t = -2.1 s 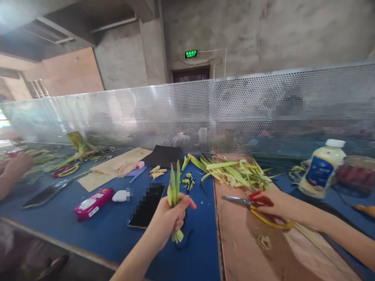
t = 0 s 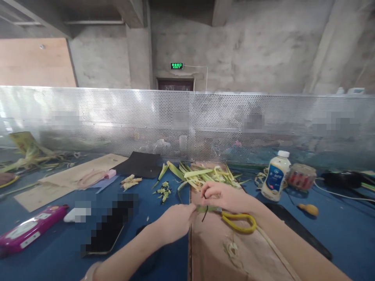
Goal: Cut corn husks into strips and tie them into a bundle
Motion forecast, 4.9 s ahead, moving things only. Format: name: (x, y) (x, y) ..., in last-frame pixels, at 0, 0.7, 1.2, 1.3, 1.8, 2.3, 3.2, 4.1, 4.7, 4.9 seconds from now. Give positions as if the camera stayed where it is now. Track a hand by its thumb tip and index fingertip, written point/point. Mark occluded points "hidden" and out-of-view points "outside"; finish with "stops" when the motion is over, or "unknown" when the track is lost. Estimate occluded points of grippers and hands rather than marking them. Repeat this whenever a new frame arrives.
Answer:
bundle of green corn husk strips: (200, 209) (201, 211) (200, 213) (199, 212) (195, 212) (199, 215) (192, 193) (188, 205) (190, 206) (190, 208)
short piece of black string: (206, 212) (201, 211) (202, 214) (201, 215) (198, 209) (202, 214) (193, 200) (196, 208) stops
left hand: (195, 212)/(194, 218) (197, 215)/(196, 213) (201, 216)/(195, 215) (200, 213)/(195, 216) (200, 215)/(196, 216) (202, 219)/(195, 226) (193, 192)/(193, 200) (196, 199)/(195, 210) (197, 206)/(196, 214) (196, 209)/(195, 214)
right hand: (203, 205)/(206, 210) (196, 205)/(199, 211) (194, 205)/(196, 213) (193, 204)/(194, 213) (195, 201)/(199, 214) (202, 207)/(202, 208) (199, 200)/(195, 201) (200, 204)/(193, 201) (199, 202)/(197, 205) (198, 204)/(197, 206)

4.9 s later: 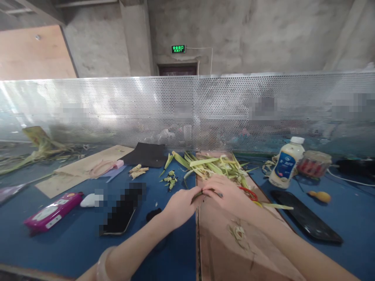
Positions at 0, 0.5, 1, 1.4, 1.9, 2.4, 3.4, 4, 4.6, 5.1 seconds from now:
bundle of green corn husk strips: (197, 194) (201, 200) (197, 195) (195, 199) (194, 199) (193, 200) (199, 205) (212, 205) (215, 203) (211, 207)
short piece of black string: (203, 194) (206, 198) (205, 200) (205, 194) (204, 194) (202, 191) (205, 198) (218, 205) stops
left hand: (203, 196)/(202, 200) (206, 204)/(202, 198) (207, 194)/(202, 205) (205, 187)/(198, 198) (204, 187)/(200, 199) (201, 184)/(197, 199) (207, 192)/(207, 207) (218, 207)/(220, 205) (213, 204)/(215, 207) (211, 214)/(215, 213)
right hand: (205, 191)/(203, 193) (205, 194)/(209, 202) (206, 188)/(202, 190) (211, 191)/(206, 186) (208, 191)/(202, 189) (209, 192)/(205, 192) (212, 202)/(205, 197) (227, 205)/(222, 208) (225, 206)/(223, 208) (224, 207)/(222, 209)

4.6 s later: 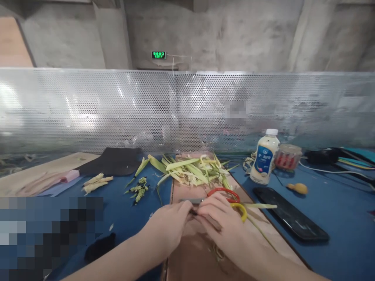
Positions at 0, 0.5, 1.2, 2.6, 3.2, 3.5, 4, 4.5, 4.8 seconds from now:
bundle of green corn husk strips: (191, 213) (186, 220) (186, 221) (190, 225) (188, 225) (189, 223) (191, 219) (191, 220) (193, 228)
short piece of black string: (194, 212) (196, 214) (198, 213) (197, 219) (196, 218) (195, 217) (194, 213) (195, 213) (195, 218)
left hand: (188, 216)/(191, 219) (185, 230)/(191, 228) (194, 218)/(191, 237) (191, 223)/(192, 234) (196, 226)/(196, 239) (195, 220)/(189, 240) (191, 216)/(185, 236) (196, 215)/(195, 234) (198, 219)/(195, 247)
right hand: (201, 216)/(198, 220) (200, 218)/(196, 221) (202, 214)/(203, 224) (200, 215)/(198, 222) (202, 215)/(198, 222) (202, 214)/(195, 216) (202, 217)/(194, 213) (205, 214)/(197, 206) (205, 218)/(198, 220)

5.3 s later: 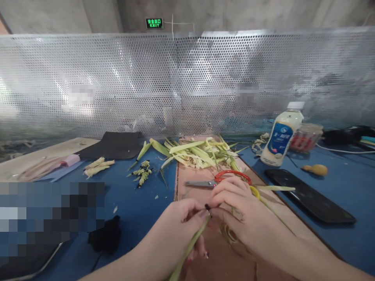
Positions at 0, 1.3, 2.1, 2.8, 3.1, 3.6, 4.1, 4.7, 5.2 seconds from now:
bundle of green corn husk strips: (200, 230) (204, 218) (207, 222) (205, 221) (204, 222) (205, 220) (205, 222) (203, 223) (202, 225)
short piece of black string: (208, 209) (207, 207) (209, 217) (207, 216) (205, 216) (208, 210) (208, 215) stops
left hand: (210, 210)/(210, 227) (205, 210)/(206, 218) (207, 213)/(208, 218) (204, 208)/(203, 216) (203, 207)/(204, 215) (204, 212)/(203, 216) (205, 208)/(206, 216) (204, 205)/(206, 212) (201, 205)/(207, 213)
right hand: (215, 204)/(213, 212) (214, 213)/(213, 220) (217, 214)/(216, 218) (216, 209)/(217, 216) (216, 212)/(214, 221) (220, 205)/(219, 208) (214, 206)/(209, 212) (210, 207)/(207, 213) (209, 210)/(207, 214)

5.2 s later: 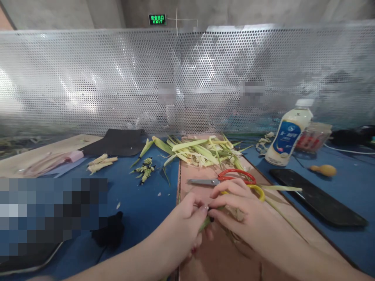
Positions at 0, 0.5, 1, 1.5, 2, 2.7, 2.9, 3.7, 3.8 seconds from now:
left hand: (204, 203)/(210, 211) (207, 221)/(210, 212) (208, 217)/(211, 212) (206, 217)/(210, 211) (210, 223)/(211, 212) (212, 216)/(209, 212) (211, 215)/(210, 212) (209, 221)/(212, 216) (211, 220)/(214, 217)
right hand: (213, 208)/(211, 212) (213, 209)/(217, 218) (214, 208)/(217, 216) (216, 207)/(218, 217) (216, 208)/(218, 216) (223, 211)/(218, 215) (221, 211)/(218, 216) (221, 212)/(222, 217) (222, 211)/(222, 216)

